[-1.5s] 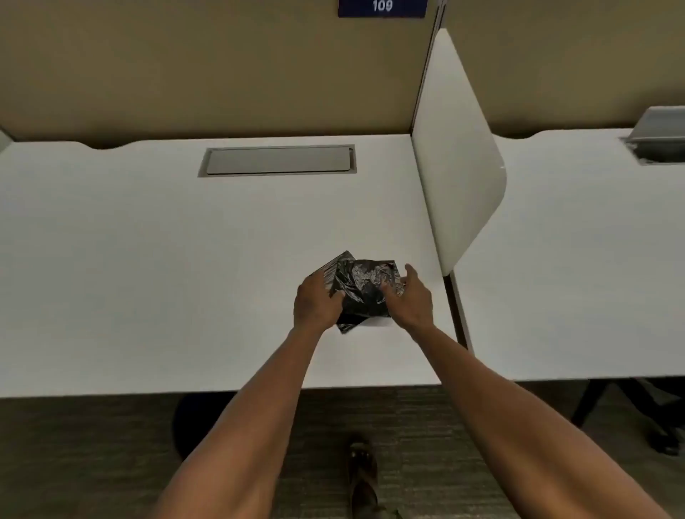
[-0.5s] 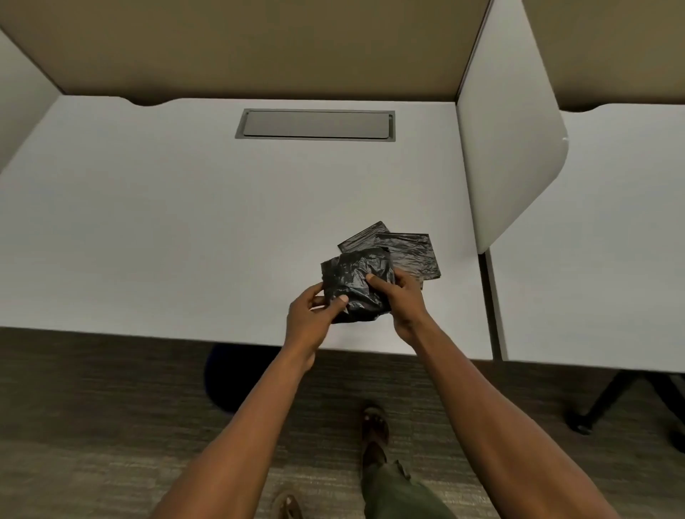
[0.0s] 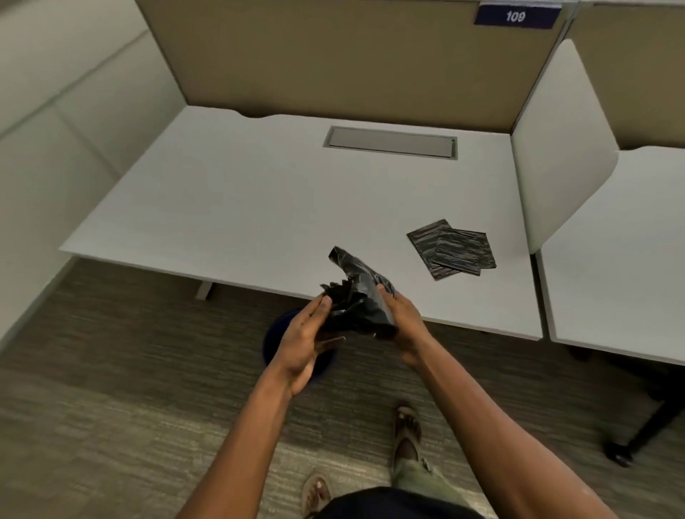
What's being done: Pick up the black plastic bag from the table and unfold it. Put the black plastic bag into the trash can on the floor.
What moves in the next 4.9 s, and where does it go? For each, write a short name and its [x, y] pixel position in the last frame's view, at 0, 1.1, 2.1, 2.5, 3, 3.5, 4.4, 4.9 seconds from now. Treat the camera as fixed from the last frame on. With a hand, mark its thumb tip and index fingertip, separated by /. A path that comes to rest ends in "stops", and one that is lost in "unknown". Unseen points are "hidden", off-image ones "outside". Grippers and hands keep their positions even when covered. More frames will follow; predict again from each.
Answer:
black plastic bag: [360, 300] [266, 378] [250, 422] [228, 459] [249, 427] [252, 448] [263, 417] [258, 423]
left hand: [332, 297]/[340, 292] [126, 304]/[147, 301] [242, 417]/[243, 404] [217, 427]/[225, 407] [225, 403]/[217, 387] [192, 388]/[208, 405] [168, 422]/[172, 430] [175, 402]/[191, 401]
right hand: [377, 284]/[366, 293] [297, 396]/[303, 363] [274, 367]/[292, 366] [274, 394]/[268, 398] [302, 387]/[291, 386] [308, 470]/[300, 404] [336, 366]/[334, 367] [293, 367]/[295, 383]

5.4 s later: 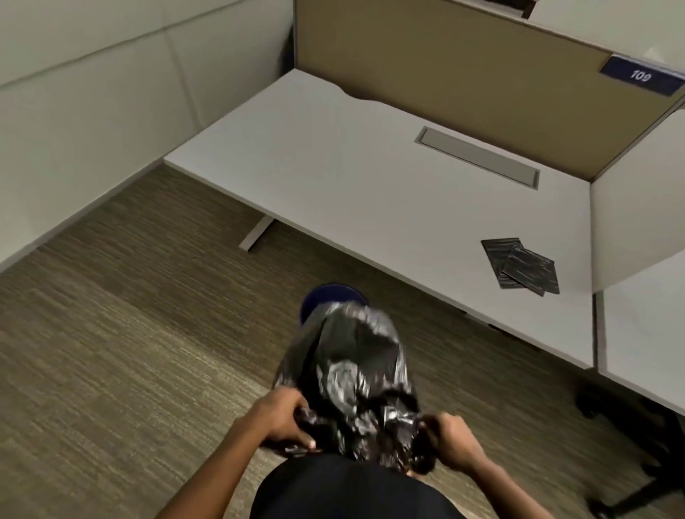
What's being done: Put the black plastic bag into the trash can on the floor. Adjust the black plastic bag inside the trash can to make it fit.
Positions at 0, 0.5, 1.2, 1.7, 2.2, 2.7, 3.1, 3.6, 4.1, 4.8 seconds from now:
black plastic bag: [351, 385] [366, 372] [354, 366] [364, 340] [361, 321] [339, 331] [338, 333] [330, 306] [330, 305] [333, 312]
left hand: [316, 448]/[307, 413] [311, 318]/[314, 315] [282, 348]/[278, 318] [307, 331]/[309, 323] [324, 301]/[319, 290] [318, 329]/[313, 320] [304, 313]/[300, 311] [306, 292]/[294, 292] [295, 287]/[294, 289] [298, 295]/[290, 305]
right hand: [422, 423]/[423, 438] [436, 355]/[425, 350] [397, 312]/[386, 304] [409, 311]/[398, 308] [403, 300]/[396, 290] [366, 327]/[366, 324] [371, 312]/[367, 315] [354, 285]/[357, 281] [358, 284]/[352, 281] [360, 293]/[355, 291]

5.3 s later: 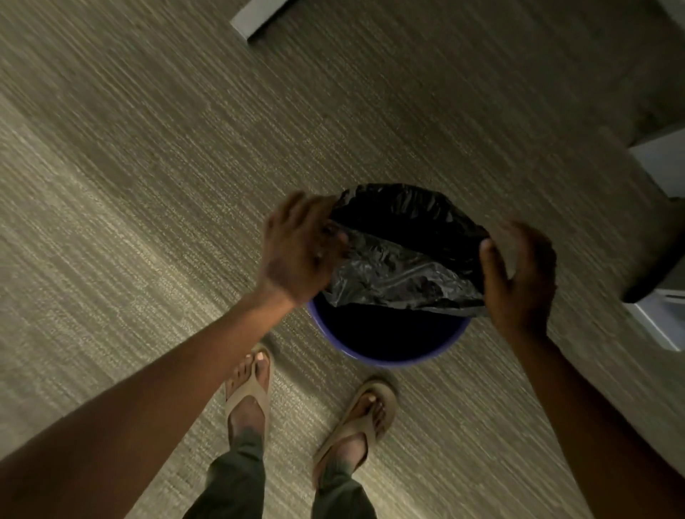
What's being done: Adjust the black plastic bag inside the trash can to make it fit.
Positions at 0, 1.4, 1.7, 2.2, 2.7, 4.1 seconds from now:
black plastic bag: [401, 251] [396, 276] [395, 274] [397, 273] [398, 266] [393, 264]
left hand: [342, 232]/[332, 200] [303, 292]/[304, 286] [313, 250]/[322, 260] [335, 233]/[308, 204] [348, 259]/[360, 232] [319, 304]/[313, 292]
right hand: [487, 241]/[497, 226] [455, 358]/[465, 341] [468, 314]/[451, 309] [478, 281]/[505, 273] [381, 351]/[387, 325] [434, 333]/[437, 316]

